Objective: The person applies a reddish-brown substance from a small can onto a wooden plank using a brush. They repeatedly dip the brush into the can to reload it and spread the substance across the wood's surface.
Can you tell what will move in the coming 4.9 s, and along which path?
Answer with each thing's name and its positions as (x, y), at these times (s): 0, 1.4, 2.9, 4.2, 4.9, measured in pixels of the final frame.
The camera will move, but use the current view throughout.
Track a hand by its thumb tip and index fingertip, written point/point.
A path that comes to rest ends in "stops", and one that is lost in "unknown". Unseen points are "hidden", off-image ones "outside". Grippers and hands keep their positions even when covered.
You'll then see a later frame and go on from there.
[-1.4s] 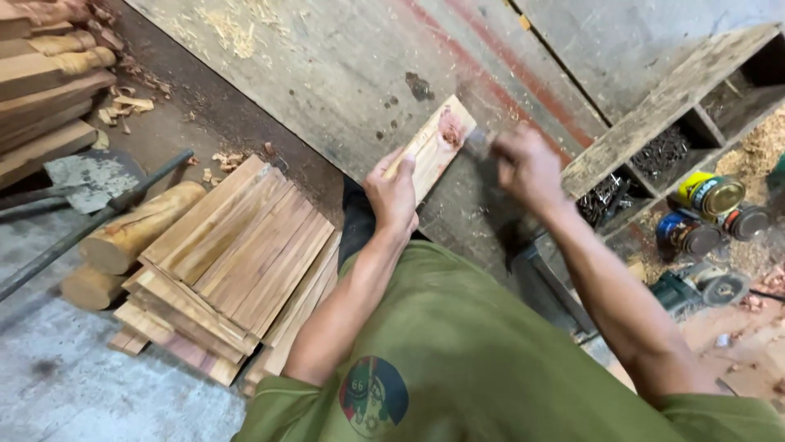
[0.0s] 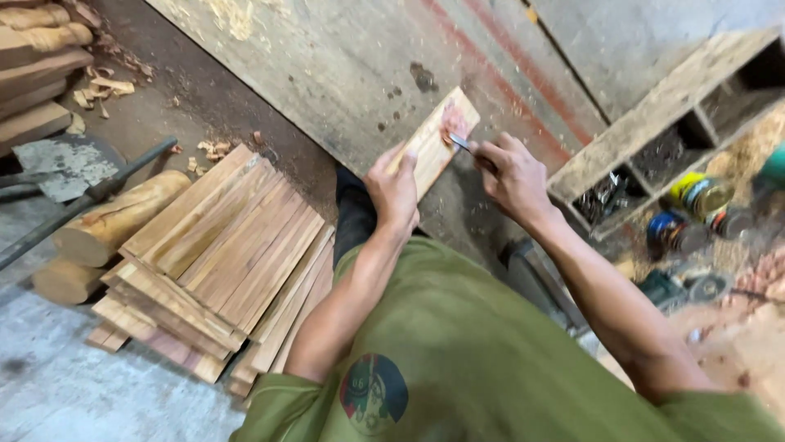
blue-handled chisel: (478, 152) (496, 129) (483, 156) (487, 153) (499, 148)
left hand: (413, 153)/(404, 140) (433, 168)/(429, 148) (415, 155)/(410, 142) (415, 158)/(408, 143) (412, 153)/(404, 141)
right hand: (480, 164)/(476, 163) (494, 138)/(490, 133) (482, 158)/(478, 150) (488, 161)/(485, 161) (495, 153)/(487, 146)

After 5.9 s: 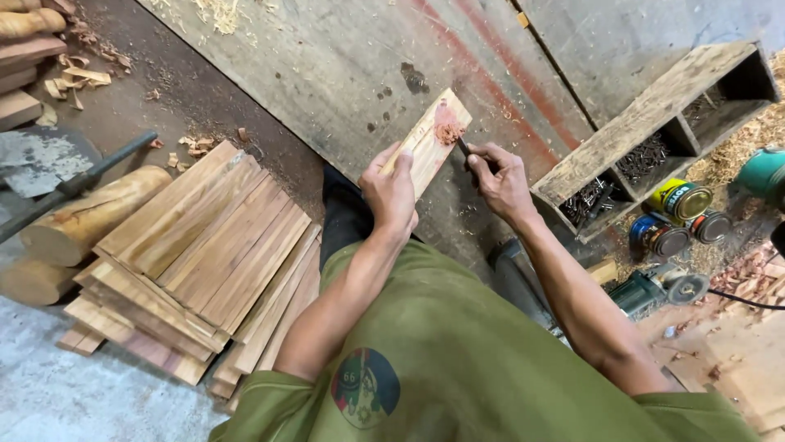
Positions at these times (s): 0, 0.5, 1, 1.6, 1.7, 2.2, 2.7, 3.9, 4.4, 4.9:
blue-handled chisel: (471, 158) (476, 145) (473, 156) (476, 155) (488, 142) (475, 160) (488, 145) (469, 148) (478, 152) (497, 138)
right hand: (470, 158)/(464, 151) (475, 148)/(471, 138) (464, 159)/(457, 150) (473, 161)/(473, 160) (489, 141)/(490, 152) (468, 169)/(469, 165) (482, 148)/(479, 140) (466, 150)/(462, 145) (470, 151)/(466, 145) (485, 144)/(492, 141)

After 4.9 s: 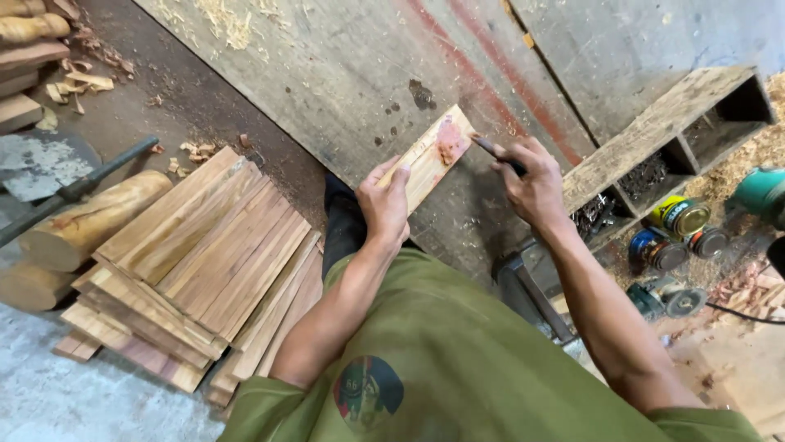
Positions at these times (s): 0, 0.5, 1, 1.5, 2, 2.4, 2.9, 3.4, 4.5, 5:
small wooden plank with reddish paste: (429, 160) (429, 158) (429, 159) (427, 157) (429, 157) (427, 156) (423, 156) (426, 154) (539, 171) (469, 138)
blue-handled chisel: (503, 156) (477, 167) (477, 179) (480, 153) (482, 160) (488, 162) (494, 146) (473, 173) (540, 286) (539, 332)
left hand: (408, 168)/(399, 155) (406, 168)/(399, 155) (407, 167)/(401, 155) (404, 165)/(397, 154) (404, 165)/(397, 153) (404, 163)/(396, 152) (404, 160)/(395, 148) (397, 155)/(389, 150) (502, 165)/(501, 158) (452, 140)/(448, 130)
right hand: (491, 162)/(499, 159) (468, 173)/(472, 169) (466, 184)/(467, 178) (473, 160)/(477, 158) (477, 162)/(483, 166) (476, 167)/(478, 162) (495, 158)/(493, 156) (462, 175)/(468, 170) (570, 257)/(550, 258) (542, 328)/(552, 317)

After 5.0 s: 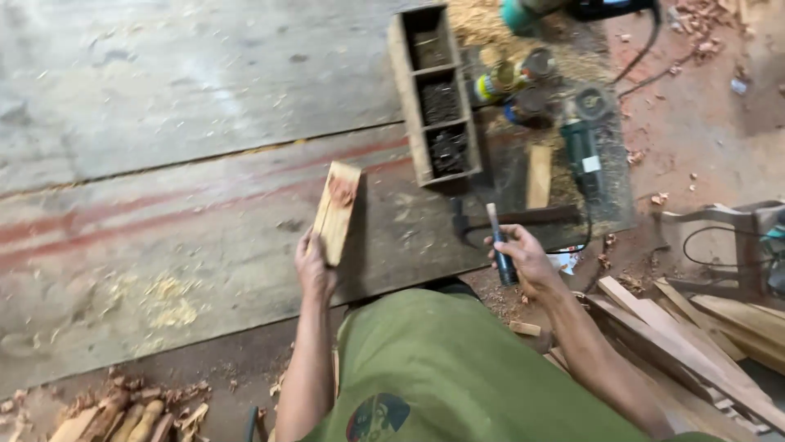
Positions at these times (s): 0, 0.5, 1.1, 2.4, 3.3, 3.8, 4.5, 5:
blue-handled chisel: (500, 248) (585, 182) (555, 151) (413, 213) (409, 205) (400, 228) (386, 217) (396, 216)
small yellow-green can: (495, 83) (495, 83) (487, 141) (408, 233) (376, 223) stops
round gold can lid: (507, 77) (507, 77) (497, 135) (402, 229) (336, 265) (309, 286) (300, 303) (298, 303)
left hand: (317, 230)/(315, 227) (511, 110)/(519, 80) (513, 162)/(492, 117) (406, 233)/(403, 214) (350, 249)/(322, 256) (314, 274)/(294, 279) (298, 290)/(281, 297) (294, 291)/(276, 298)
right hand: (495, 245)/(497, 230) (584, 176)/(580, 167) (549, 167)/(550, 150) (407, 251)/(399, 215) (405, 230)/(407, 217) (405, 237)/(406, 224) (395, 224)/(399, 213) (402, 228)/(399, 213)

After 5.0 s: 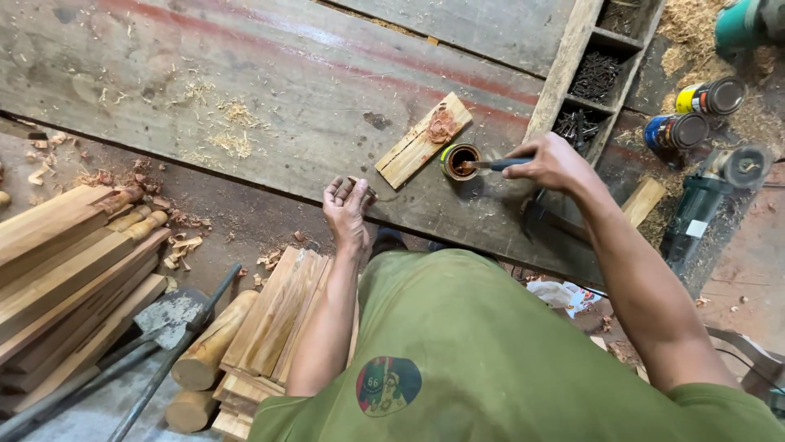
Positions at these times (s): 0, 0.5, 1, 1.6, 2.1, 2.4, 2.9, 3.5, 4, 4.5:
blue-handled chisel: (503, 163) (503, 146) (472, 126) (482, 156) (492, 154) (510, 157) (514, 159) (479, 130) (503, 130) (539, 144)
small yellow-green can: (459, 162) (459, 162) (459, 162) (459, 162) (459, 162) (459, 162) (459, 162) (459, 162) (466, 160) (546, 129)
round gold can lid: (358, 193) (353, 192) (343, 203) (355, 190) (353, 195) (372, 181) (382, 182) (459, 180) (465, 158) hidden
left hand: (366, 179)/(341, 177) (359, 178)/(335, 178) (346, 188)/(325, 189) (360, 176)/(336, 175) (359, 182)/(336, 182) (389, 173)/(366, 164) (402, 178)/(380, 167) (471, 193)/(454, 162) (466, 170)/(476, 148) (505, 188)/(474, 127)
right hand: (503, 177)/(505, 162) (504, 159)/(502, 143) (484, 129)/(475, 125) (479, 166)/(495, 164) (500, 164)/(501, 155) (526, 153)/(522, 145) (527, 156)/(526, 152) (487, 144)/(482, 123) (514, 135)/(513, 116) (553, 148)/(548, 135)

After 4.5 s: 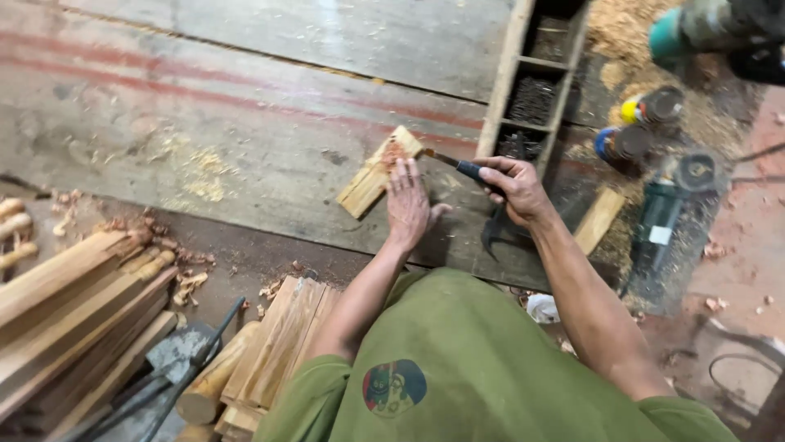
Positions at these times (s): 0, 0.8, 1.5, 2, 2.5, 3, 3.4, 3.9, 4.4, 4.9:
small wooden plank with reddish paste: (379, 171) (379, 171) (379, 176) (360, 174) (357, 165) stops
blue-handled chisel: (469, 169) (726, 221) (452, 199) (404, 185) (402, 168) (405, 169) (400, 176) (400, 167) (400, 161) (390, 157)
small yellow-green can: (496, 150) (623, 91) (600, 95) stops
left hand: (451, 212)/(411, 159) (613, 93)/(629, 66) (370, 214)/(341, 196) (343, 174)/(335, 172) (346, 160)/(341, 157) (343, 160)/(338, 158) (346, 162)/(340, 166) (343, 159)/(339, 153) (342, 159)/(337, 150) (340, 154)/(337, 157)
right hand: (481, 173)/(477, 161) (746, 235)/(741, 216) (463, 197)/(449, 201) (400, 194)/(406, 181) (407, 181)/(393, 167) (407, 178)/(399, 168) (399, 185)/(394, 170) (400, 174)/(393, 159) (395, 168)/(392, 152) (393, 169)/(385, 157)

